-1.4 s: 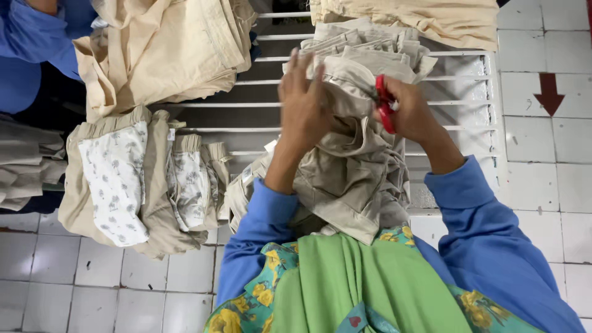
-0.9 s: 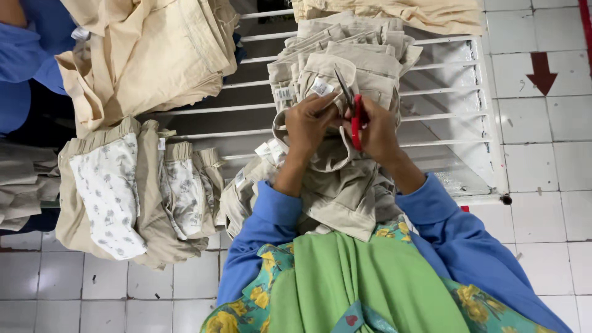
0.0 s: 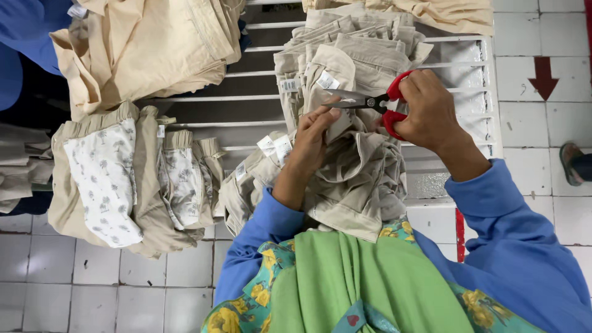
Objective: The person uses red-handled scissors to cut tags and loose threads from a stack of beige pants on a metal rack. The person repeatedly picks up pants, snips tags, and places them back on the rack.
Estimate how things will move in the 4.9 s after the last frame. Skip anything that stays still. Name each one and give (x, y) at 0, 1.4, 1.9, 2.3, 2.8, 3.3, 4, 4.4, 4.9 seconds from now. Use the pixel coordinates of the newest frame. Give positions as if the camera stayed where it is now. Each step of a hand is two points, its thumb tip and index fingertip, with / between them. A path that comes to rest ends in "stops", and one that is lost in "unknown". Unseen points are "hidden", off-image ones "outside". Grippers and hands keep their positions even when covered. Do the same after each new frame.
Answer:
red-handled scissors: (377, 103) (374, 108) (389, 104) (381, 101) (312, 158) (351, 95) (368, 90) (374, 94) (391, 76)
left hand: (335, 114)/(339, 98) (342, 110)/(347, 105) (329, 111)/(335, 98) (339, 114)/(343, 100) (316, 106)/(309, 97) (325, 98)/(324, 89) (338, 108)/(341, 101) (323, 105)/(325, 88) (332, 105)/(336, 87)
right hand: (396, 107)/(397, 97) (356, 113)/(364, 105) (379, 117)/(407, 97) (394, 106)/(399, 102) (309, 164)/(324, 153) (337, 109)/(342, 101) (346, 109)/(352, 99) (387, 103)/(390, 88) (379, 78)/(388, 78)

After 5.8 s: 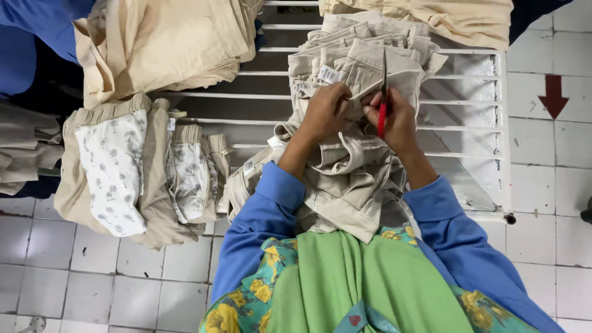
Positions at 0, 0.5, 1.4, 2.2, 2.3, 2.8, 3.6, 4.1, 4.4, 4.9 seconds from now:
red-handled scissors: (383, 100) (378, 111) (389, 99) (420, 61) (422, 63) (424, 113) (384, 124) (408, 107) (429, 116) (412, 116)
beige pants: (363, 111) (362, 112) (366, 124) (351, 167) (353, 166) (353, 181) hidden hidden hidden hidden
beige pants: hidden hidden (380, 71) (380, 71) (391, 80) (448, 84) (410, 98) (427, 103) (402, 102) (374, 99)
left hand: (348, 100)/(351, 96) (356, 100)/(363, 92) (341, 107)/(350, 93) (321, 196)/(326, 199) (325, 184)/(327, 195) (374, 108)/(368, 135) (373, 114)/(372, 102) (370, 126)/(376, 116) (364, 118)/(375, 100) (372, 128)/(377, 113)
right hand: (367, 109)/(375, 104) (368, 113)/(374, 110) (405, 108)/(403, 97) (416, 77)/(416, 59) (413, 86)/(415, 78) (402, 118)/(418, 105) (372, 129)/(378, 125) (381, 125)/(389, 116) (416, 129)/(448, 106) (422, 117)/(435, 107)

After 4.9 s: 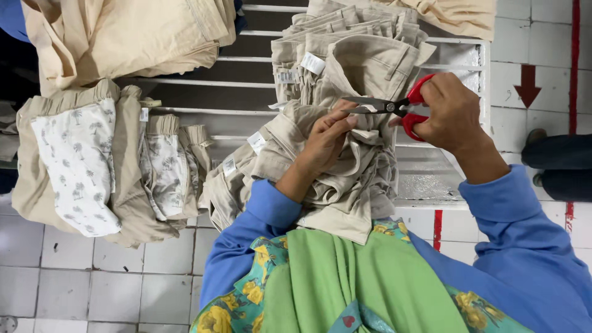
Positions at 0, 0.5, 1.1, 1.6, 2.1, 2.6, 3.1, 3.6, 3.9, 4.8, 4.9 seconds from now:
red-handled scissors: (396, 107) (350, 133) (355, 98) (376, 89) (382, 93) (391, 44) (406, 67) (389, 90) (401, 91) (406, 81) (374, 94)
beige pants: (365, 104) (367, 100) (384, 109) (390, 115) (392, 108) (422, 108) (439, 108) (433, 128) (403, 119) (375, 117) (384, 115)
left hand: (355, 119)/(361, 103) (326, 95)/(325, 102) (333, 87)/(331, 76) (348, 113)/(353, 102) (334, 98)/(338, 83) (338, 99)/(346, 87) (352, 91)/(362, 86) (362, 111)/(367, 101) (344, 101)/(350, 85) (339, 106)/(344, 95) (342, 104)/(336, 112)
right hand: (406, 108)/(419, 99) (331, 147)/(343, 132) (338, 103)/(350, 95) (351, 107)/(358, 100) (390, 103)/(397, 87) (404, 58)/(399, 43) (376, 76)/(390, 69) (371, 103)/(377, 92) (381, 103)/(395, 82) (375, 95)/(391, 89) (353, 107)/(361, 103)

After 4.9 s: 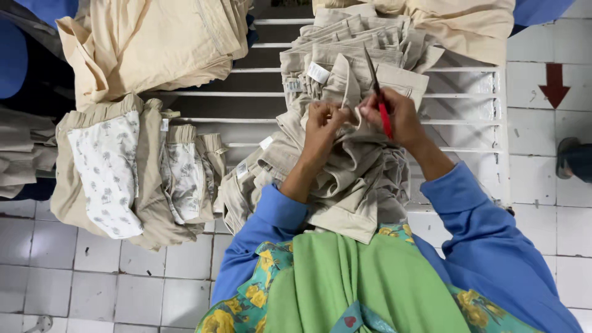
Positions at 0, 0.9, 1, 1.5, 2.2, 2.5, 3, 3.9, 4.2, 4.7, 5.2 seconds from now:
red-handled scissors: (379, 100) (385, 112) (391, 105) (400, 105) (337, 146) (323, 156) (356, 102) (383, 96) (379, 97) (378, 85) (375, 103)
beige pants: (363, 116) (366, 118) (366, 118) (368, 121) (368, 115) (366, 117) (360, 119) (360, 124) (357, 125) (360, 129) (354, 128)
left hand: (348, 110)/(342, 118) (357, 122)/(359, 114) (362, 129)/(366, 120) (347, 114)/(351, 98) (329, 103)/(329, 106) (342, 100)/(331, 75) (339, 98)/(339, 86) (338, 108)/(341, 91) (340, 108)/(344, 95) (350, 96)/(356, 58) (355, 98)/(356, 84)
right hand: (359, 113)/(367, 109) (369, 119)/(376, 114) (363, 124)/(369, 118) (413, 110)/(418, 99) (337, 146)/(347, 142) (326, 154)/(339, 150) (344, 116)/(352, 106) (395, 104)/(399, 92) (392, 104)/(400, 99) (379, 98)/(386, 92) (360, 112)/(371, 104)

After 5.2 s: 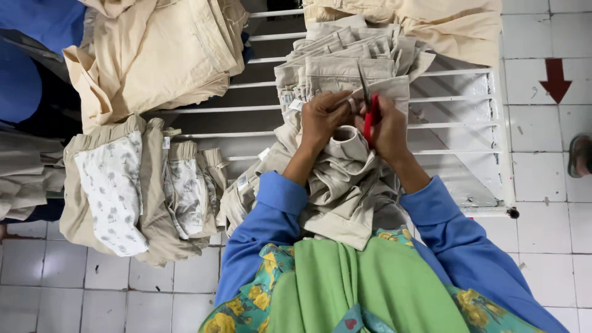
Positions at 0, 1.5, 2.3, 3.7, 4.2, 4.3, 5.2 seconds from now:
red-handled scissors: (369, 109) (430, 91) (385, 59) (359, 122) (382, 108) (393, 104) (359, 127)
beige pants: (352, 134) (359, 151) (360, 167) (343, 179) stops
beige pants: (347, 72) (347, 72) (349, 94) (341, 101) (344, 103) (345, 102) (336, 105)
left hand: (350, 105)/(350, 91) (355, 144)/(360, 142) (364, 187)/(333, 186) (343, 114)/(340, 109) (346, 121)/(351, 108) (342, 121)/(346, 106) (335, 124)/(343, 122)
right hand: (355, 119)/(366, 110) (407, 111)/(441, 99) (393, 64)/(396, 60) (352, 127)/(360, 119) (366, 119)/(375, 105) (380, 127)/(401, 98) (335, 131)/(348, 125)

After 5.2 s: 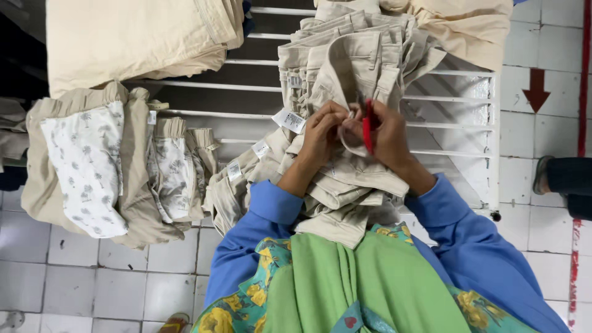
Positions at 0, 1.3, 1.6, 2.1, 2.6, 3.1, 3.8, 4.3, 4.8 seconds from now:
red-handled scissors: (367, 120) (361, 97) (365, 104) (386, 89) (383, 92) (347, 140) (353, 100) (387, 88) (391, 85)
beige pants: (359, 97) (352, 97) (353, 99) (353, 98) (349, 102) (359, 101) (358, 103) (356, 113) (357, 118)
left hand: (341, 114)/(349, 113) (337, 93)/(342, 87) (341, 107)/(347, 101) (329, 93)/(332, 84) (340, 99)/(345, 109) (349, 68)/(338, 35) (341, 86)/(341, 73) (346, 89)/(350, 78) (345, 92)/(350, 77)
right hand: (341, 122)/(355, 117) (346, 108)/(353, 101) (352, 108)/(358, 101) (377, 100)/(400, 90) (375, 111)/(406, 91) (327, 148)/(345, 133) (347, 111)/(357, 101) (364, 96)/(376, 83) (384, 98)/(415, 82)

